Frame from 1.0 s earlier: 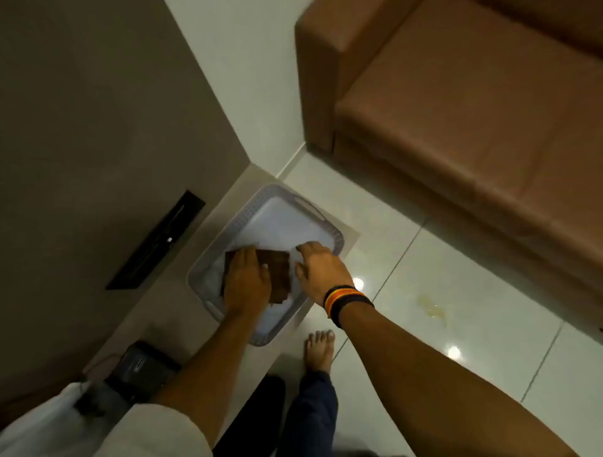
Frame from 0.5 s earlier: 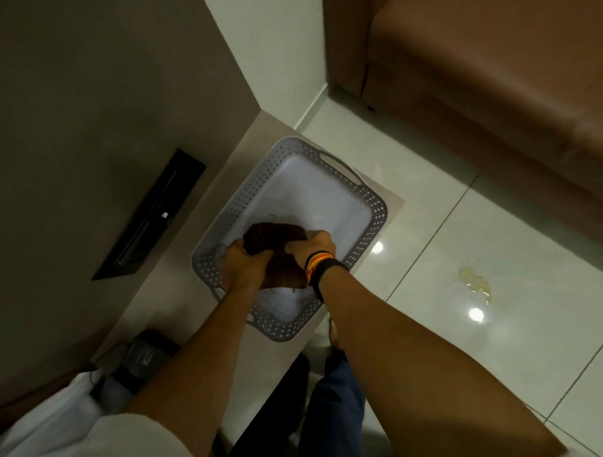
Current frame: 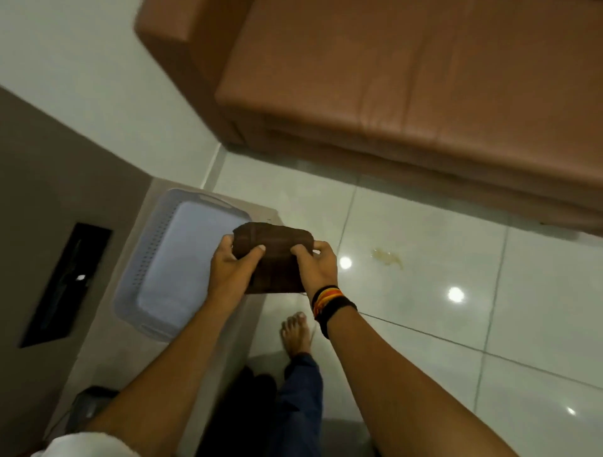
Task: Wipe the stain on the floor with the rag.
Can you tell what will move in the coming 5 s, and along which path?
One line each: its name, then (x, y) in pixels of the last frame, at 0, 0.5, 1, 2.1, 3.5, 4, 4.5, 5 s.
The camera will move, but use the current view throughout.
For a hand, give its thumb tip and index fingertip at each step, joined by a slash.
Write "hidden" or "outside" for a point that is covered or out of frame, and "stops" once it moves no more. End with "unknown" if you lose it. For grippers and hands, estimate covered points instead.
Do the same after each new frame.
dark brown folded rag: (273, 257) (395, 302) (391, 292) (387, 283) (423, 254) (422, 299) (389, 300) (384, 317)
left hand: (262, 246)/(250, 236) (388, 297)/(377, 287) (359, 285)/(337, 247) (351, 288)/(336, 242) (353, 290)/(338, 243) (361, 302)/(356, 252) (368, 303)/(361, 267) (381, 314)/(373, 307)
right hand: (295, 250)/(301, 247) (413, 305)/(418, 294) (387, 281)/(409, 285) (376, 286)/(379, 267) (412, 245)/(431, 239) (410, 294)/(425, 283) (377, 293)/(393, 284) (390, 320)/(394, 319)

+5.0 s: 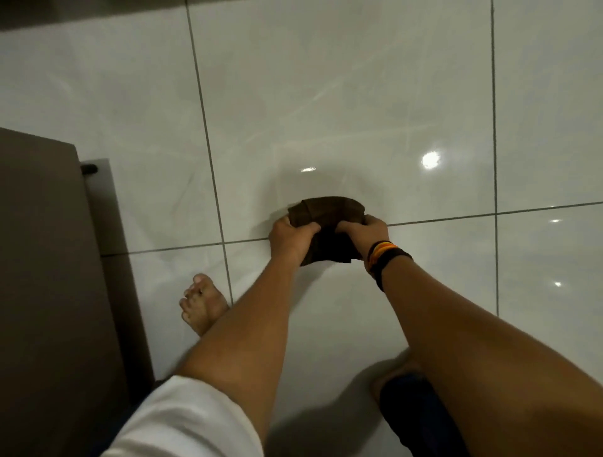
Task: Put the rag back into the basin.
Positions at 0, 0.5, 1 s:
dark brown folded rag: (327, 229) outside outside
left hand: (319, 228)/(308, 220) outside outside
right hand: (339, 230)/(344, 226) (37, 227)/(90, 185) outside

